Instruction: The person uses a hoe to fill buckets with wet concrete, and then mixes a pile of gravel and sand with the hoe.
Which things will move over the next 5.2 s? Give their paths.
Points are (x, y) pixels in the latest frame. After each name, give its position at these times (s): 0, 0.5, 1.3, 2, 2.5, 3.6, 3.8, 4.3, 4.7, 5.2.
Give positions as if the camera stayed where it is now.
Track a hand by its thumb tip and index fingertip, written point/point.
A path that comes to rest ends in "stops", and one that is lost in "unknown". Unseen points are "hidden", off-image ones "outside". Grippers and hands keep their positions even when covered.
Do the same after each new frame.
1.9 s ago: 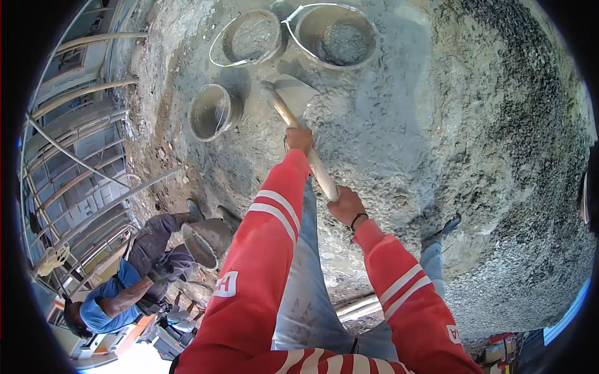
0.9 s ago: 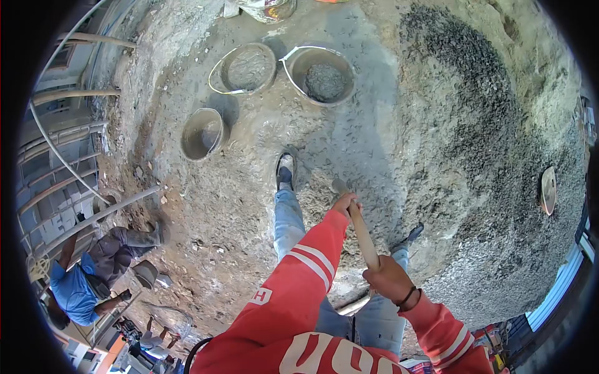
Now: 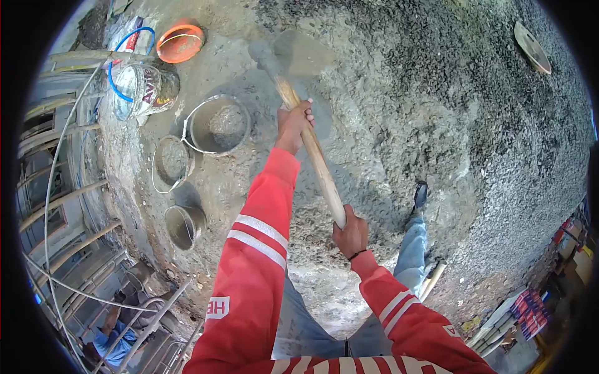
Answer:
wooden-handled hoe: (299, 114) (389, 180) (384, 123) (363, 148) (377, 97) (227, 211) (273, 221) (323, 243) (243, 230) (208, 165)
left hand: (311, 97)/(306, 101) (395, 187)/(387, 182) (388, 120)/(377, 114) (381, 166)/(372, 157) (378, 93)/(366, 87) (231, 197)/(232, 201) (280, 209)/(282, 214) (332, 220)/(332, 222) (246, 192)/(248, 194) (210, 151)/(210, 158)
right hand: (336, 221)/(344, 207) (376, 265)/(383, 256) (371, 194)/(371, 186) (352, 251)/(355, 241) (365, 162)/(365, 158) (277, 241)/(277, 231) (324, 266)/(326, 253) (321, 281)/(335, 270) (273, 316)/(280, 295) (301, 222)/(303, 213)

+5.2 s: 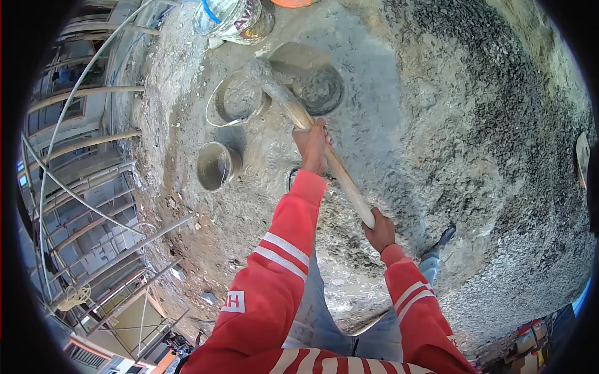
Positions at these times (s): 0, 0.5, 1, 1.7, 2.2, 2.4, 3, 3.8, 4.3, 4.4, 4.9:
wooden-handled hoe: (307, 126) (397, 176) (394, 258) (268, 209) (216, 139) (264, 149) (378, 225) (378, 164) (374, 261) (371, 262) (282, 271)
small cement-coated bucket with wire handle: (218, 165) (218, 165) (218, 165) (218, 165) (218, 165) (215, 166) (246, 179) (250, 182) stops
left hand: (323, 116)/(319, 122) (403, 166)/(393, 163) (396, 252)/(393, 255) (280, 174)/(281, 175) (211, 137)/(212, 137) (212, 168)/(218, 172) (246, 194)/(248, 195) (379, 161)/(365, 154) (376, 254)/(372, 255) (380, 252)/(380, 254) (294, 235)/(294, 235)
right hand: (367, 220)/(373, 212) (397, 247)/(404, 238) (387, 310)/(395, 306) (269, 301)/(283, 284) (290, 196)/(290, 188) (331, 221)/(332, 216) (389, 302)/(393, 302) (374, 230)/(381, 222) (385, 310)/(392, 303) (372, 305)/(382, 300) (285, 344)/(296, 333)

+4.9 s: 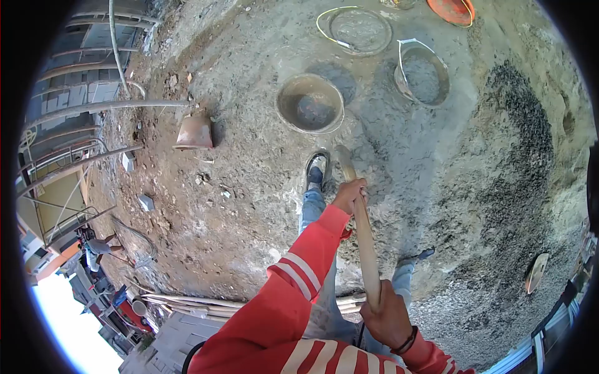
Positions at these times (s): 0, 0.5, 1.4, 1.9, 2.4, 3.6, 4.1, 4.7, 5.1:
wooden-handled hoe: (360, 210) (315, 135) (369, 237) (365, 228) (311, 148) (389, 252) (360, 241) (315, 155) (349, 219)
small cement-coated bucket with wire handle: (310, 104) (310, 104) (310, 104) (310, 104) (310, 104) (310, 104) (310, 104) (310, 104) (334, 135)
left hand: (365, 180)/(362, 180) (332, 129)/(329, 132) (368, 227)/(367, 230) (370, 196)/(368, 198) (328, 140)/(326, 142) (390, 240)/(387, 241) (367, 209)/(364, 211) (329, 144)/(326, 147) (358, 208)/(355, 209)
right hand: (365, 301)/(378, 288) (350, 220)/(355, 214) (377, 290)/(386, 281) (363, 286)/(378, 278) (361, 224)/(365, 217) (385, 291)/(391, 291) (352, 314)/(367, 306) (353, 235)/(358, 227) (370, 281)/(373, 275)

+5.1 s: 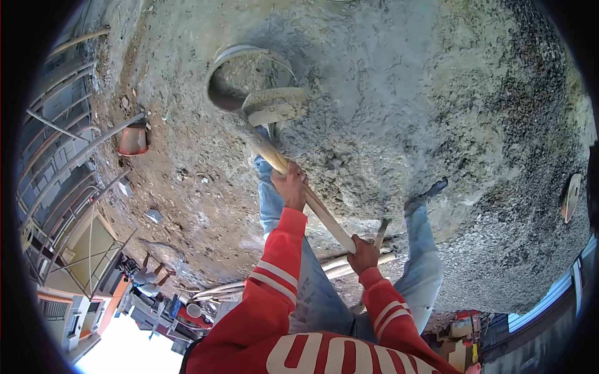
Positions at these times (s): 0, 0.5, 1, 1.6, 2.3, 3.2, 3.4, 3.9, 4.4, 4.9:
wooden-handled hoe: (292, 176) (293, 158) (389, 159) (373, 148) (219, 44) (334, 157) (352, 177) (277, 194) (173, 150) (214, 83)
small cement-coated bucket with wire handle: (251, 80) (258, 78) (241, 75) (220, 54) (190, 90) (201, 90) stops
left hand: (294, 158)/(292, 162) (270, 145)/(267, 146) (224, 83)/(208, 67) (246, 85)/(234, 86) (179, 99)/(169, 98) (340, 160)/(315, 153) (355, 176)/(339, 172) (299, 135)/(297, 139) (168, 143)/(166, 145) (221, 75)/(215, 77)
right hand: (350, 247)/(352, 239) (359, 251)/(360, 244) (378, 251)/(383, 247) (361, 237)/(369, 230) (253, 120)/(264, 113) (352, 238)/(357, 230) (357, 251)/(365, 246) (239, 274)/(263, 265) (263, 230)/(266, 219) (264, 175)/(267, 158)

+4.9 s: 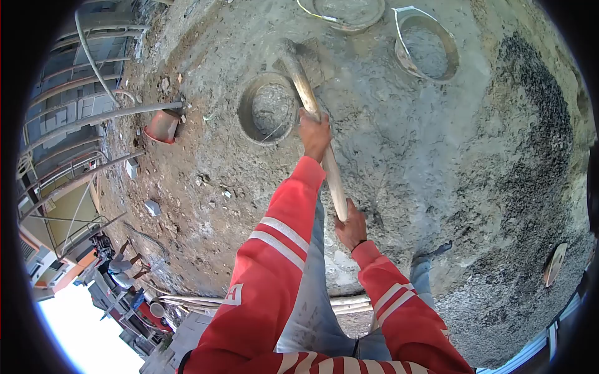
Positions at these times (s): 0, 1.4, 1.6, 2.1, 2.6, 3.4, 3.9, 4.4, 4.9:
wooden-handled hoe: (314, 117) (402, 232) (401, 238) (365, 246) (267, 167) (368, 254) (367, 253) (358, 207) (345, 189)
left hand: (323, 111)/(313, 110) (405, 224)/(395, 219) (402, 233)/(398, 236) (378, 207)/(375, 211) (274, 154)/(270, 156) (372, 246)/(367, 244) (369, 247)/(364, 244) (369, 201)/(362, 199) (348, 172)/(333, 171)
right hand: (336, 214)/(342, 201) (392, 294)/(400, 288) (389, 297)/(398, 293) (342, 304)/(361, 296) (337, 258)/(343, 248) (377, 318)/(382, 312) (371, 319)/(375, 314) (369, 285)/(373, 278) (364, 264)/(370, 254)

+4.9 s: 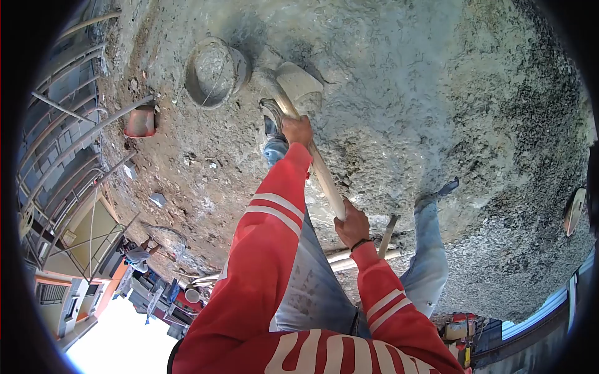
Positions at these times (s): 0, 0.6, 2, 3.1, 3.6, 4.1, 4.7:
wooden-handled hoe: (299, 131) (373, 198) (361, 191) (286, 198) hidden hidden hidden
left hand: (303, 112)/(288, 115) (381, 188)/(373, 189) (374, 155)/(372, 164) outside/(273, 370) unknown
right hand: (337, 216)/(344, 203) (390, 276)/(394, 269) (327, 254)/(340, 256) (407, 253)/(416, 243) unknown

